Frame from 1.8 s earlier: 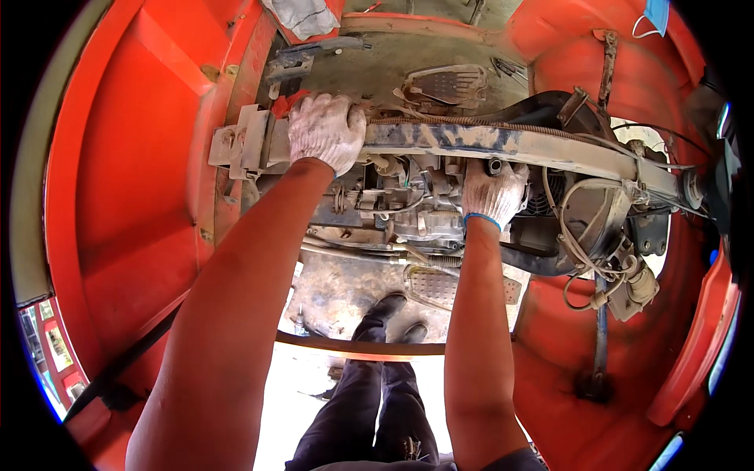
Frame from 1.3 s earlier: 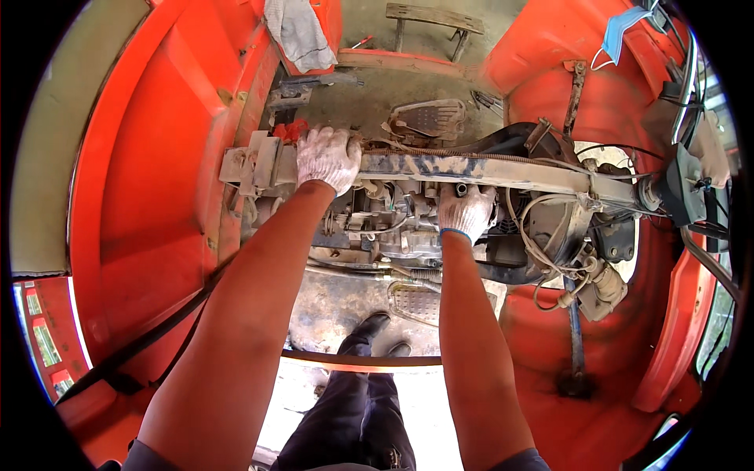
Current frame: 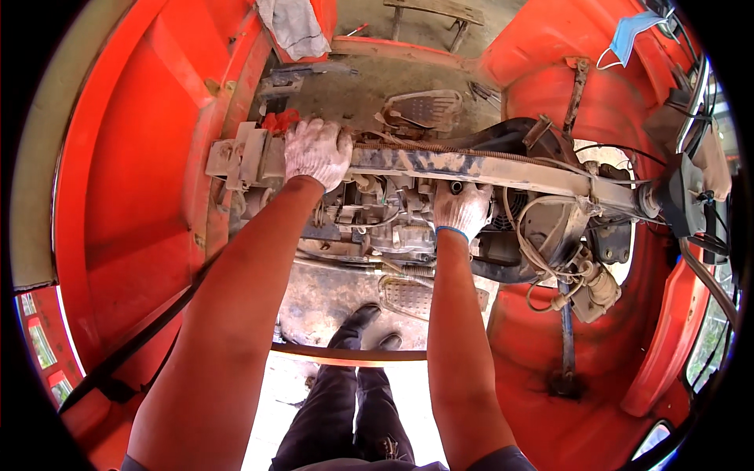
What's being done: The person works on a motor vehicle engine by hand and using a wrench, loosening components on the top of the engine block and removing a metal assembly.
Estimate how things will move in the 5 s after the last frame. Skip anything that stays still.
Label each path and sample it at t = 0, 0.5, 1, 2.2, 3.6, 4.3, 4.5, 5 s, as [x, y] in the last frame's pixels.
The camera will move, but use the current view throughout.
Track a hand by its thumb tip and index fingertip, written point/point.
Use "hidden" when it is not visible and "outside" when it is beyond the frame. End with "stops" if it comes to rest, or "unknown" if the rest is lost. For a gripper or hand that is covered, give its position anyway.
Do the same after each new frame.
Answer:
metal socket wrench: [457, 187] [461, 187] [459, 186] [467, 191] [424, 415] hidden hidden hidden
left hand: [343, 134]/[333, 133] [344, 133]/[335, 132] [345, 134]/[335, 130] [349, 135]/[340, 132] [345, 135]/[333, 120] [362, 412]/[358, 401] [391, 416]/[385, 408] [570, 381]/[566, 374]
right hand: [443, 174]/[466, 170] [444, 173]/[467, 171] [447, 177]/[466, 174] [461, 181]/[470, 169] [412, 393]/[415, 390] [490, 447]/[482, 448] [508, 456]/[500, 456] [555, 442]/[550, 444]

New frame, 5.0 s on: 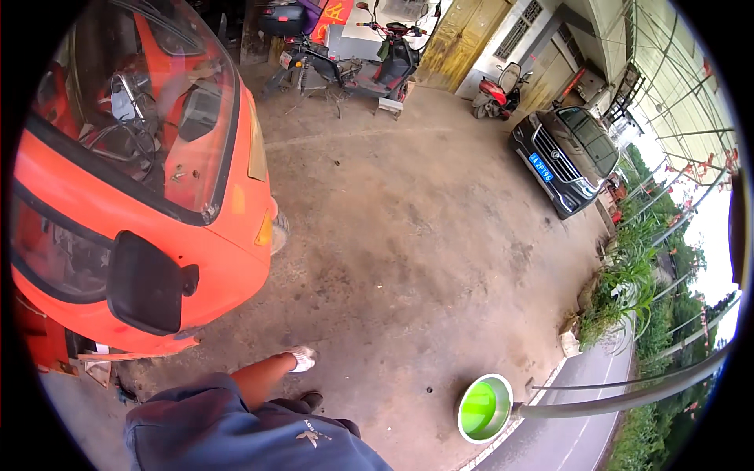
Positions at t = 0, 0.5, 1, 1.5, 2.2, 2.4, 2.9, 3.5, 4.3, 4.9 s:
metal socket wrench: hidden hidden [448, 227] [365, 153] [280, 87] [268, 78] [193, 93] [148, 136] [130, 136] [114, 137]
left hand: [308, 363]/[308, 360] [286, 335]/[279, 333] [320, 299]/[315, 306] [290, 147]/[287, 155] [238, 105]/[238, 111] [219, 104]/[219, 111] [174, 95]/[174, 102] [141, 135]/[143, 140] [129, 181]/[129, 187] [127, 164]/[127, 171]
right hand: [394, 451]/[390, 456] [446, 331]/[445, 336] [456, 217]/[456, 221] [388, 172]/[390, 174] [272, 82]/[275, 85] [255, 81]/[256, 82] [192, 96]/[196, 95] [148, 134]/[147, 138] [140, 171]/[140, 177] [115, 142]/[114, 142]

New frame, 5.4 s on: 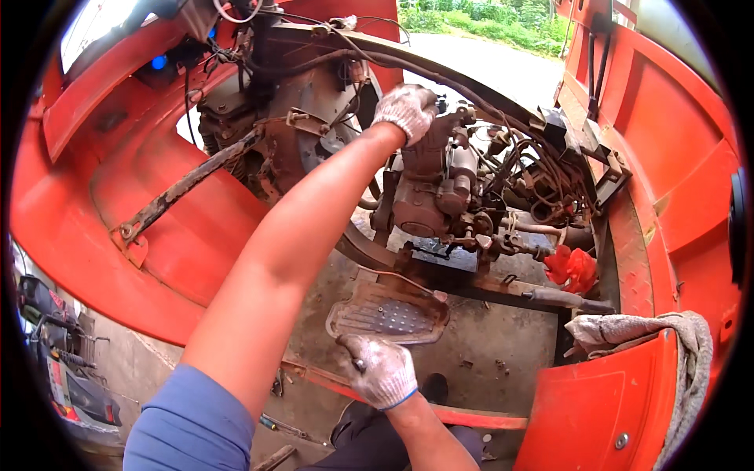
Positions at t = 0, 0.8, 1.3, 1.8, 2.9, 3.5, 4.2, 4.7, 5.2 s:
metal socket wrench: [358, 364] [338, 356] [338, 354] [337, 352] [339, 347] [342, 345] stops
left hand: [433, 111]/[429, 103] [442, 100]/[438, 97] [445, 101]/[436, 96] [437, 100]/[432, 92] stops
right hand: [338, 355]/[342, 345] [324, 348]/[335, 349] [324, 347]/[333, 346] [324, 344]/[332, 346] [326, 341]/[339, 341] stops

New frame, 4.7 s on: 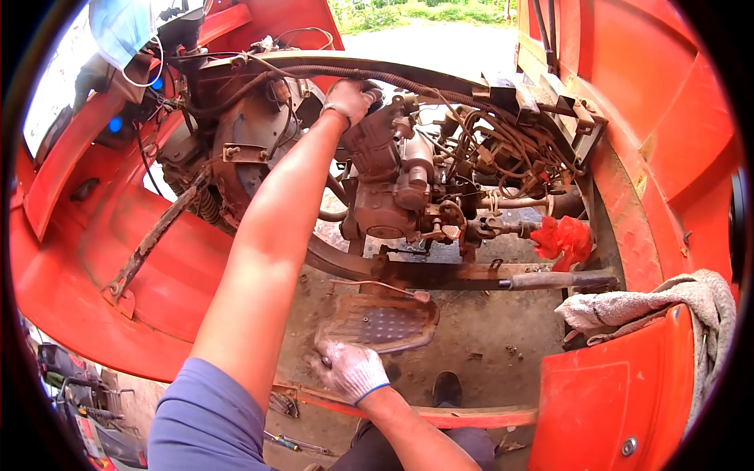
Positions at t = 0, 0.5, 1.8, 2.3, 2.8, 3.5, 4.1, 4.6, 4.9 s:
right hand: [308, 358]/[320, 357] [312, 358]/[323, 358] [310, 345]/[320, 344] [308, 347]/[315, 341] [308, 345]/[319, 342] [316, 352]/[329, 350] stops

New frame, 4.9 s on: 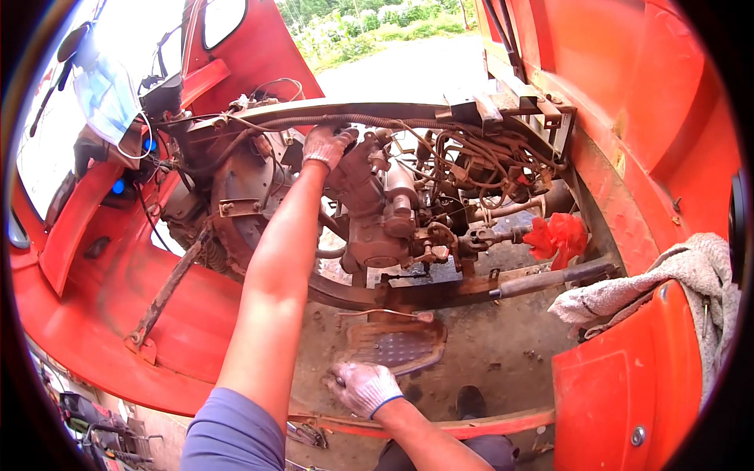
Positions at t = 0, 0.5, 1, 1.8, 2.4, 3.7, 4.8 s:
left hand: [355, 131]/[347, 128] [354, 131]/[346, 130] [354, 130]/[345, 126] [349, 131]/[343, 126] [354, 129]/[341, 124] [303, 141]/[306, 137] [313, 143]/[308, 152]

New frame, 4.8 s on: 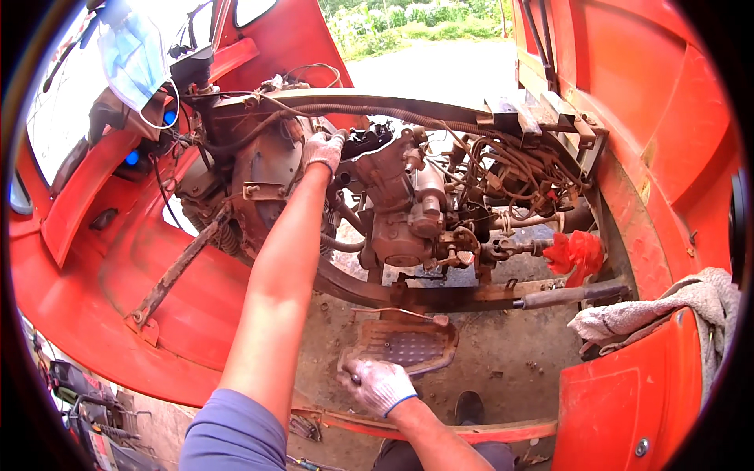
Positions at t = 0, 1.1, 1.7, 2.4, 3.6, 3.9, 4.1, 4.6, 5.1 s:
metal socket wrench: [356, 379] [355, 379] [358, 377] [356, 377] [377, 370] [381, 385] [373, 389] hidden hidden
left hand: [340, 133]/[333, 142] [336, 137]/[334, 138] [343, 126]/[328, 132] [383, 139]/[373, 125] unknown
right hand: [338, 377]/[353, 376] [339, 376]/[354, 376] [340, 374]/[355, 374] [339, 375]/[355, 375] [368, 371]/[377, 364] [369, 386]/[377, 373] [364, 391]/[369, 377] [333, 377]/[342, 368] [335, 355]/[332, 346]

